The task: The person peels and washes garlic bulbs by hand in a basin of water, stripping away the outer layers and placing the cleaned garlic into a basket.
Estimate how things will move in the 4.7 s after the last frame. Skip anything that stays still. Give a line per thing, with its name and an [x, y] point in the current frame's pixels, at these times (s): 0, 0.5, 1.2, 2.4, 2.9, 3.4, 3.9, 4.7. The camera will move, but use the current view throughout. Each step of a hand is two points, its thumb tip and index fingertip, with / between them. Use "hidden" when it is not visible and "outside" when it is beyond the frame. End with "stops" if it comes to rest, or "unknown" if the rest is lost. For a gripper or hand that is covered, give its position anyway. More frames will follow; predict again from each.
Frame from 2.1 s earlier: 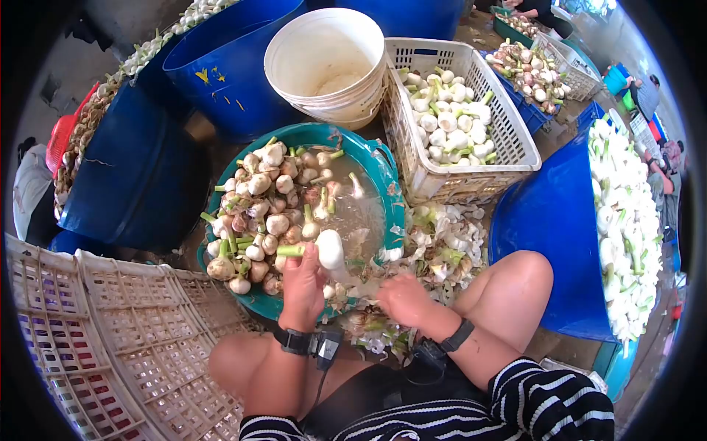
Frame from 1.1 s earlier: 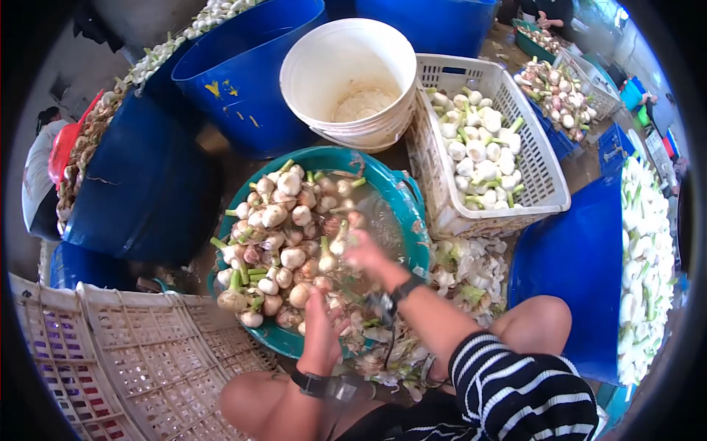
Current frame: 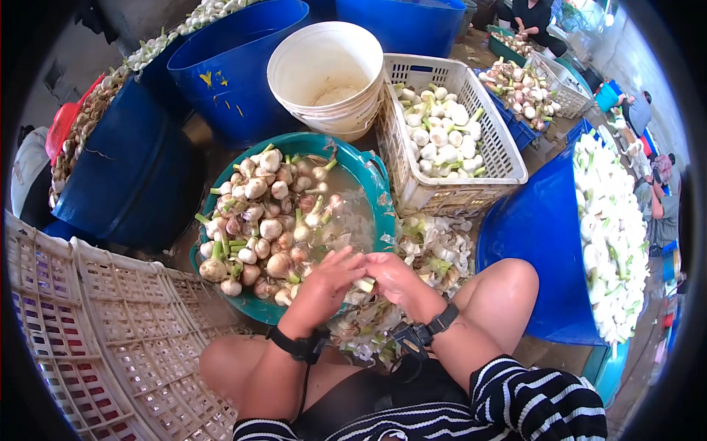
small garlic bulb with stem: [358, 280] [331, 264] [339, 269] [328, 265] [339, 266] [343, 261] [338, 70] hidden
left hand: [349, 280]/[362, 263] [335, 260]/[330, 251] [332, 254]/[331, 253] [311, 255]/[315, 266] [331, 260]/[328, 269] [334, 268]/[326, 269] [287, 239]/[286, 234] [310, 242]/[318, 256]
right hand: [355, 259]/[350, 264] [365, 290]/[364, 280] [349, 276]/[344, 257] [346, 267]/[356, 267] [352, 277]/[354, 267] [373, 257]/[371, 245] [327, 145]/[317, 149] [331, 273]/[337, 273]

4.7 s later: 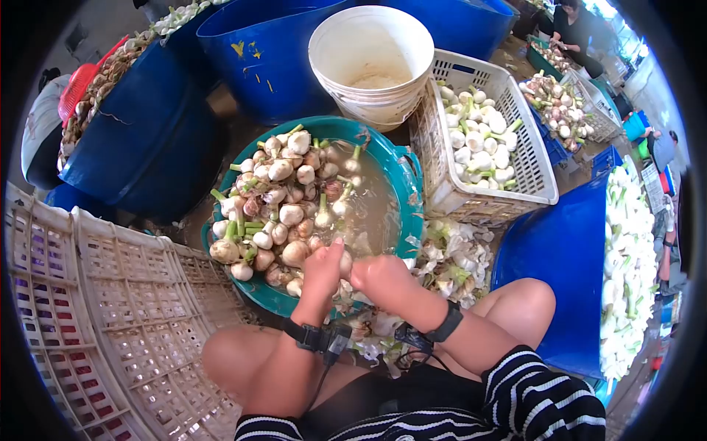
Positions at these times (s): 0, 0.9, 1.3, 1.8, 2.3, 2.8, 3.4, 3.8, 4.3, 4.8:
garlic bulb with green stem: [344, 263] [384, 271] [385, 308] [403, 295] [390, 279] [391, 282] [500, 160] hidden hidden hidden
garlic bulb with green stem: [340, 207] [340, 207] [340, 207] [340, 207] [340, 207] [340, 207] [340, 207] [329, 216] [353, 262] [375, 277]
left hand: [338, 238]/[344, 253] [343, 245]/[338, 232] [383, 318]/[381, 287] [400, 313]/[401, 290] [396, 289]/[392, 271] [378, 278]/[397, 265] [311, 243]/[318, 240] [304, 234]/[314, 234] [357, 237]/[355, 246] [381, 285]/[373, 254]
right hand: [357, 274]/[363, 275] [388, 291]/[388, 304] [418, 296]/[423, 297] [407, 280]/[400, 285] [401, 287]/[403, 290] [432, 259]/[423, 265] [471, 169]/[443, 162] [325, 203]/[332, 194] [369, 271]/[374, 272] [387, 255]/[387, 265]

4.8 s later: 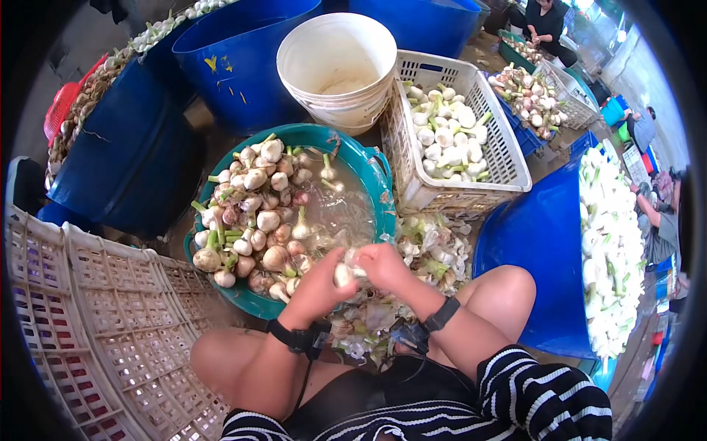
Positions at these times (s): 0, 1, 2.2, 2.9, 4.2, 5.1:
garlic bulb with green stem: [346, 272] [391, 205] hidden hidden hidden hidden
garlic bulb with green stem: [300, 232] [300, 232] [328, 259] [358, 252] [311, 260] hidden
left hand: [353, 280]/[343, 251] [290, 244]/[297, 244] [327, 245]/[335, 241] [348, 272]/[370, 248] [293, 245]/[306, 249] [290, 233]/[301, 242]
right hand: [358, 251]/[359, 261] [422, 183]/[391, 182] [350, 253]/[345, 268] [371, 243]/[362, 243] [352, 315]/[330, 291] [303, 221]/[303, 222]

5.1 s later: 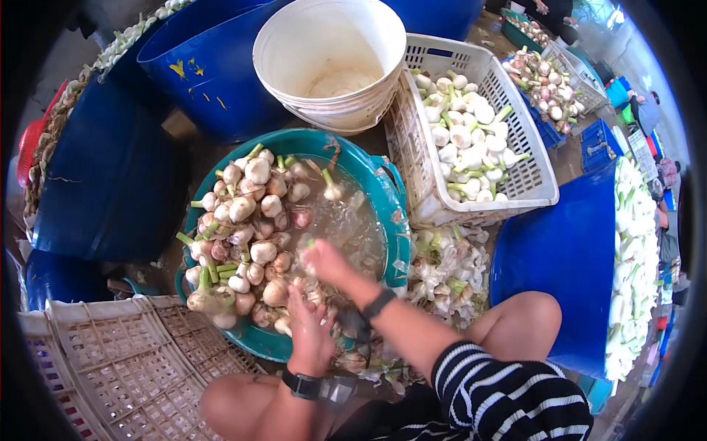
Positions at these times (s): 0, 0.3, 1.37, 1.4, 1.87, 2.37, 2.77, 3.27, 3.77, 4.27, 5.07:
small garlic bulb with stem: [309, 260] [321, 309] [324, 305] [325, 304] [361, 259] hidden hidden hidden hidden hidden hidden
garlic bulb with green stem: hidden hidden hidden hidden hidden hidden hidden hidden [337, 299] [340, 317] hidden
left hand: [290, 285]/[303, 286] [299, 285]/[322, 293] [307, 302]/[313, 303] [304, 300]/[310, 302] [301, 301]/[307, 299] [290, 280]/[286, 273] [321, 295]/[332, 298] [389, 349]/[383, 316] [319, 306]/[323, 298] [318, 309]/[329, 317] [224, 307]/[243, 299]
right hand: [304, 253]/[304, 252] [337, 321]/[343, 322] [406, 331]/[396, 326] [416, 329]/[406, 322] [383, 222]/[354, 231] [311, 251]/[311, 248] [347, 329]/[360, 341] [383, 315]/[386, 323] [422, 338]/[423, 336] [391, 325]/[393, 306] [281, 282]/[280, 272]

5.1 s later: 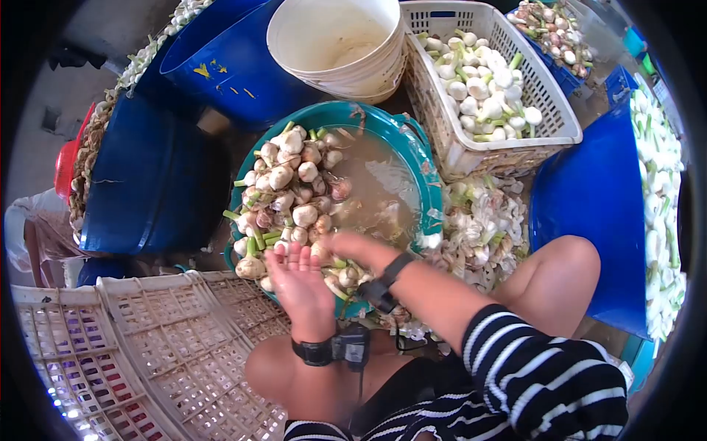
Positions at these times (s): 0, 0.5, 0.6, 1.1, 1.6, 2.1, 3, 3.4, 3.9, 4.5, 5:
large garlic bulb: [323, 250] [337, 249] [354, 244] [370, 253] [418, 249] [354, 249] [379, 265] [490, 47] hidden hidden hidden
garlic bulb with green stem: hidden hidden hidden hidden hidden hidden hidden hidden [354, 262] [403, 259] [344, 250]
left hand: [263, 250]/[281, 246] [326, 240]/[333, 236] [343, 238]/[344, 230] [362, 263]/[369, 228] [406, 276]/[416, 250] [330, 245]/[349, 236] [326, 243]/[355, 237] [292, 246]/[312, 238] [340, 244]/[347, 243] [393, 271]/[403, 243] [321, 246]/[338, 239]
right hand: [321, 238]/[320, 231] [353, 264]/[367, 262] [370, 266]/[384, 267] [406, 245]/[391, 260] [433, 226]/[415, 226] [528, 233]/[517, 222] [413, 259]/[407, 252] [371, 218]/[368, 222] [362, 275]/[373, 275] [409, 239]/[399, 244] [474, 228]/[468, 227]

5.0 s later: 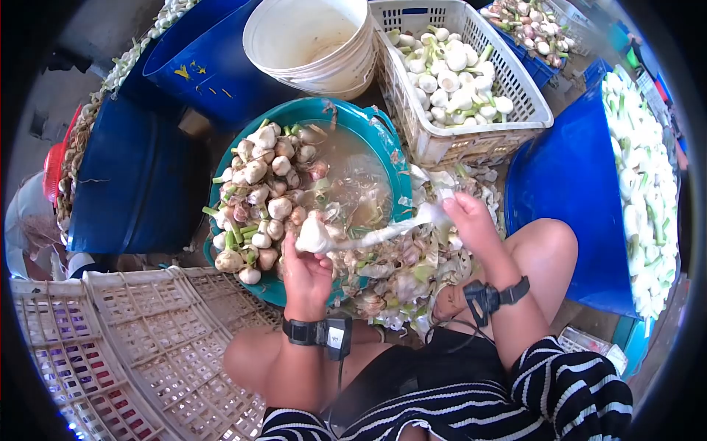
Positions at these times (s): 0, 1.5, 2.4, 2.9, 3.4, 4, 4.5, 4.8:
garlic bulb with green stem: hidden [343, 238] [358, 245] [317, 230] [329, 239] [308, 244] [298, 248] [353, 220]
left hand: [290, 231]/[307, 224] [327, 224]/[337, 224] [373, 247]/[347, 210] [296, 229]/[310, 219] [302, 225]/[314, 229] [292, 230]/[307, 227] [279, 233]/[294, 229] [263, 243]/[302, 235]
right hand: [439, 208]/[434, 208] [363, 235]/[358, 245] [375, 227]/[371, 228] [457, 208]/[444, 211] [350, 229]/[357, 248] [380, 202]/[397, 231] [363, 223]/[363, 244] [374, 181]/[343, 195]

